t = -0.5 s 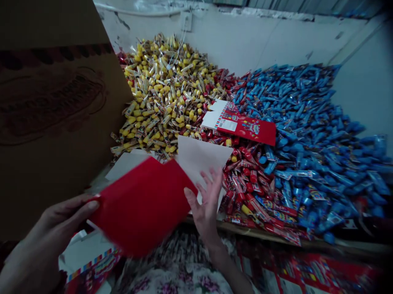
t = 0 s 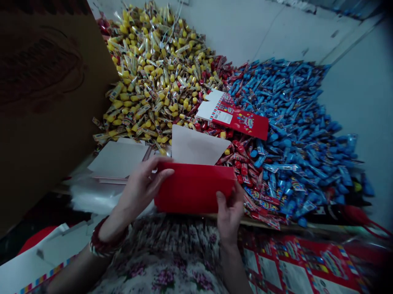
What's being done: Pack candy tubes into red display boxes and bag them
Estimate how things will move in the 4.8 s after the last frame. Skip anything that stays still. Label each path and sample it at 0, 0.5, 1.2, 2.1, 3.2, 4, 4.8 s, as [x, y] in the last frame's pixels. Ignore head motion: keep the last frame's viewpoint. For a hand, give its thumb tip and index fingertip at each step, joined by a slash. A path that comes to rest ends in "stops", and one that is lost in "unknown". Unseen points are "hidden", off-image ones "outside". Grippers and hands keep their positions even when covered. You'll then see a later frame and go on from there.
red insert tray: [195, 189] [200, 177] [190, 184] [186, 188] [182, 188] [180, 189] [183, 182]
open display box with white lid: [195, 159] [195, 159] [195, 159] [195, 159] [193, 167] [189, 167] [191, 164]
left hand: [171, 170]/[167, 163] [175, 172]/[170, 157] [177, 176]/[172, 161] [194, 179]/[193, 168] [202, 180]/[204, 173] [200, 183]/[202, 178] [202, 187]/[204, 174]

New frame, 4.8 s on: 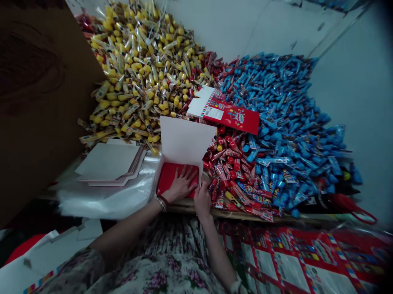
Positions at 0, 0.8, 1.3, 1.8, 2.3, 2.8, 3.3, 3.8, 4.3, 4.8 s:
bunch of yellow candy tubes: hidden hidden hidden hidden hidden [153, 131] [152, 129] [150, 127] [166, 122] [156, 111]
bunch of yellow candy tubes: hidden hidden hidden hidden hidden [163, 127] [164, 125] [163, 124] [172, 103] [178, 91]
left hand: [196, 185]/[197, 171] [155, 164]/[160, 159] [159, 154]/[164, 151] [153, 139]/[146, 135] [162, 138]/[157, 131] [157, 131]/[158, 127] [156, 128]/[155, 127] [155, 127]/[155, 126] [168, 123]/[165, 121] [157, 111]/[154, 109]
right hand: [199, 187]/[199, 177] [206, 192]/[207, 182] [201, 135]/[198, 133] [167, 144]/[160, 145] [171, 141]/[168, 143] [163, 133]/[160, 126] [163, 127]/[164, 123] [161, 125]/[163, 122] [175, 99]/[178, 101] [182, 84]/[187, 84]

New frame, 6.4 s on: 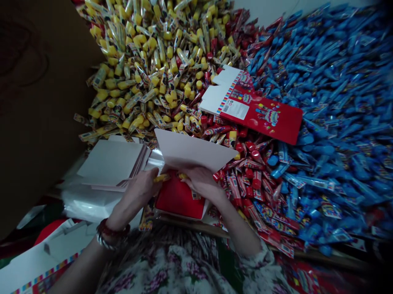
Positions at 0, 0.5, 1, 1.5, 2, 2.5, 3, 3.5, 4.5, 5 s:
bunch of yellow candy tubes: [161, 178] [163, 170] [167, 173] [157, 179] [163, 183] [168, 178] [156, 184] [168, 175] stops
bunch of yellow candy tubes: [186, 180] [183, 178] [182, 177] [191, 182] [181, 177] [180, 178] [178, 178] [178, 186] [175, 179] [175, 179]
left hand: [159, 180]/[157, 180] [166, 170]/[164, 167] [170, 172]/[168, 169] [159, 177]/[159, 176] [158, 193]/[169, 188] [169, 186]/[176, 183] [148, 183]/[148, 184] [146, 190]/[149, 179] [161, 111]/[150, 107] [155, 118]/[152, 117]
right hand: [184, 178]/[178, 173] [182, 176]/[178, 171] [181, 176]/[176, 171] [189, 180]/[190, 180] [182, 186]/[180, 182] [181, 186]/[178, 185] [175, 186]/[174, 176] [177, 196]/[176, 183] unknown

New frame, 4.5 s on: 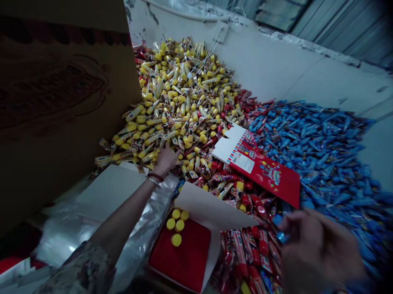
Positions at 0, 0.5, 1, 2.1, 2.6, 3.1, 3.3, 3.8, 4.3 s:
bunch of yellow candy tubes: hidden hidden [167, 162] [170, 160] [173, 154] [148, 248] [149, 236] [148, 244] [154, 229]
bunch of yellow candy tubes: hidden hidden [181, 160] [179, 159] [198, 152] outside [191, 276] [189, 269] [178, 254]
left hand: [180, 151]/[170, 144] [173, 155]/[169, 153] [170, 163]/[171, 159] [176, 162]/[176, 155] [180, 154]/[178, 149] [151, 234]/[145, 239] [162, 238]/[156, 232] [159, 246]/[148, 240] [164, 225]/[156, 225]

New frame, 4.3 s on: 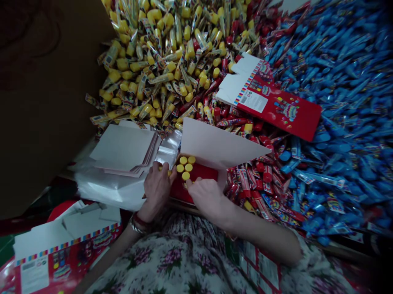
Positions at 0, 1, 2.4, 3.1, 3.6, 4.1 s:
bunch of yellow candy tubes: [166, 171] [173, 179] [167, 183] [170, 183] [169, 190] [171, 186]
bunch of yellow candy tubes: [189, 185] [185, 181] [188, 191] [187, 190] [188, 198] [186, 194]
left hand: [174, 168]/[167, 169] [176, 179]/[177, 177] [164, 193]/[171, 182] [167, 193]/[170, 186] [169, 193]/[170, 191] [172, 189]/[170, 192]
right hand: [197, 188]/[192, 183] [192, 185]/[189, 182] [187, 201]/[185, 195] [188, 200]/[183, 196] [196, 211]/[187, 198] [190, 204]/[185, 198]

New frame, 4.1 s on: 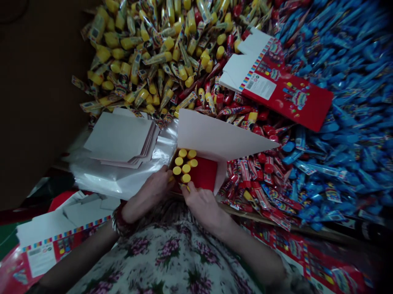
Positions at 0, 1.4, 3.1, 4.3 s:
bunch of yellow candy tubes: [171, 177] [168, 189] [174, 178] [174, 178]
left hand: [172, 180]/[171, 183] [169, 200]/[168, 180] [171, 197]/[174, 196] [189, 179]/[199, 164]
right hand: [191, 195]/[186, 189] [189, 191]/[180, 186] [191, 196]/[189, 189] [239, 196]/[234, 185]

